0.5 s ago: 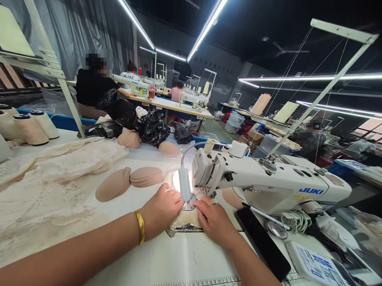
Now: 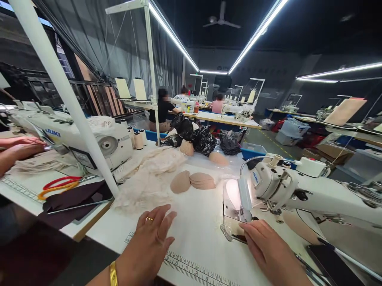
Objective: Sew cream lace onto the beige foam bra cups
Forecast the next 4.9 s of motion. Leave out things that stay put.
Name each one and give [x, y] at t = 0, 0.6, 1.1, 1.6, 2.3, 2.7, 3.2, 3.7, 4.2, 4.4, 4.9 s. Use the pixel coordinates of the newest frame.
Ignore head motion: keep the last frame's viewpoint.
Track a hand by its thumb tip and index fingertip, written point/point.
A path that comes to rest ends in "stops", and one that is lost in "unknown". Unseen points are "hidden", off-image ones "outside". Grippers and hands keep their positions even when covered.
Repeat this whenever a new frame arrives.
cream lace piece: [238, 228] [203, 240] [210, 238] [223, 257] [210, 241] [215, 238] [221, 254] [238, 267] [224, 224] [233, 220] [237, 221]
beige foam bra cup: [180, 183] [180, 183] [180, 183] [180, 183] [180, 183] [190, 178] [216, 229] [222, 243] [217, 219] [226, 217] [232, 220]
left hand: [163, 233]/[177, 218] [188, 235]/[193, 219] [217, 227]/[208, 222] [220, 244]/[229, 240] [194, 207]/[189, 204] [201, 174]/[203, 177] [215, 221]/[211, 223] [237, 245]/[233, 228] [214, 230]/[212, 235] [221, 221]/[225, 229] [225, 218]/[226, 226]
right hand: [248, 236]/[240, 231] [218, 241]/[212, 245] [234, 243]/[226, 232] [232, 237]/[228, 225] [224, 221]/[225, 216] [232, 215]/[230, 213] [244, 217]/[236, 213] [252, 239]/[244, 223] [237, 224]/[235, 232] [243, 223]/[239, 229] [254, 231]/[241, 226]

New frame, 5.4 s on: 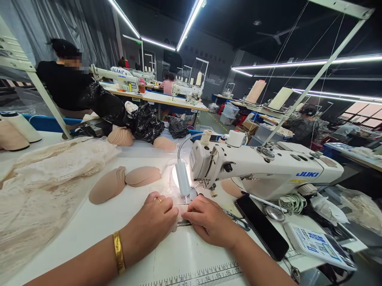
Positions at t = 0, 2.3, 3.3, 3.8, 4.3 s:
cream lace piece: [179, 211] [180, 189] [153, 282] [161, 257] [168, 282]
beige foam bra cup: [177, 210] [177, 187] outside [157, 272] outside
left hand: [167, 212]/[168, 223] [177, 192]/[179, 197] outside/[180, 268] [164, 257]/[173, 224] outside/[190, 264]
right hand: [196, 217]/[183, 221] [196, 207]/[187, 204] [179, 257]/[169, 231] [186, 249]/[195, 217] [200, 237]/[200, 208]

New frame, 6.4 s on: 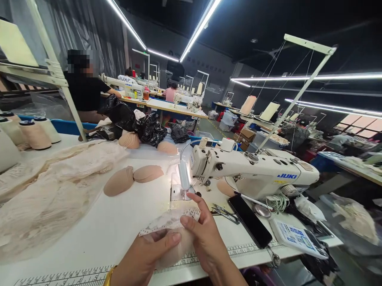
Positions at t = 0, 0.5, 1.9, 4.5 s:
cream lace piece: [170, 226] [170, 228] [191, 223] [187, 204]
beige foam bra cup: [173, 241] [174, 231] [188, 208] [184, 196]
left hand: [180, 227]/[187, 221] [167, 210]/[170, 202] [178, 225]/[184, 225] [180, 202]/[182, 204]
right hand: [184, 215]/[189, 194] [196, 209]/[185, 208] [196, 201]/[187, 203] [203, 190]/[196, 191]

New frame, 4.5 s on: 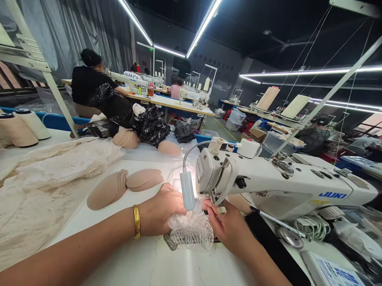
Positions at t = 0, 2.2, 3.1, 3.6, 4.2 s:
cream lace piece: [190, 225] [187, 207] [188, 211] [191, 214] [192, 216]
beige foam bra cup: [187, 213] [186, 205] [186, 209] [189, 212] [190, 214]
right hand: [212, 207]/[202, 207] [202, 215]/[195, 206] [210, 207]/[205, 207] [209, 207]/[205, 207] [208, 212]/[203, 214]

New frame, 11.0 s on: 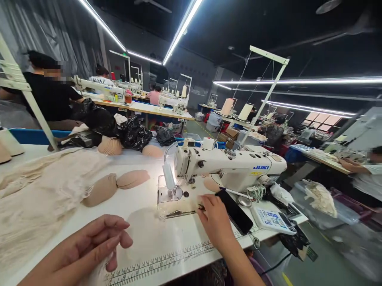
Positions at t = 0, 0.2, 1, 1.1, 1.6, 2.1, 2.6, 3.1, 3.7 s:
black metal scissors: [203, 208] [209, 207] [209, 212] [212, 211] [218, 214] stops
cream lace piece: hidden hidden [128, 237] [128, 237] [143, 239] [148, 242] [144, 242] [150, 238] [151, 233]
bunch of cream lace fabric: [98, 272] [115, 273] [49, 237] [2, 231] stops
left hand: [121, 234]/[126, 227] [139, 236]/[145, 216] [84, 194]/[92, 172] [86, 216]/[114, 193] [135, 258]/[138, 253] [147, 218]/[136, 221] [148, 212]/[130, 227] [135, 191]/[134, 188] [136, 176]/[134, 179]
right hand: [199, 209]/[196, 206] [208, 205]/[205, 209] [206, 212]/[207, 213] [209, 211]/[210, 202] [163, 242]/[158, 224] [168, 224]/[165, 220] [164, 227]/[162, 234] [170, 199]/[173, 210] [170, 199]/[171, 210]

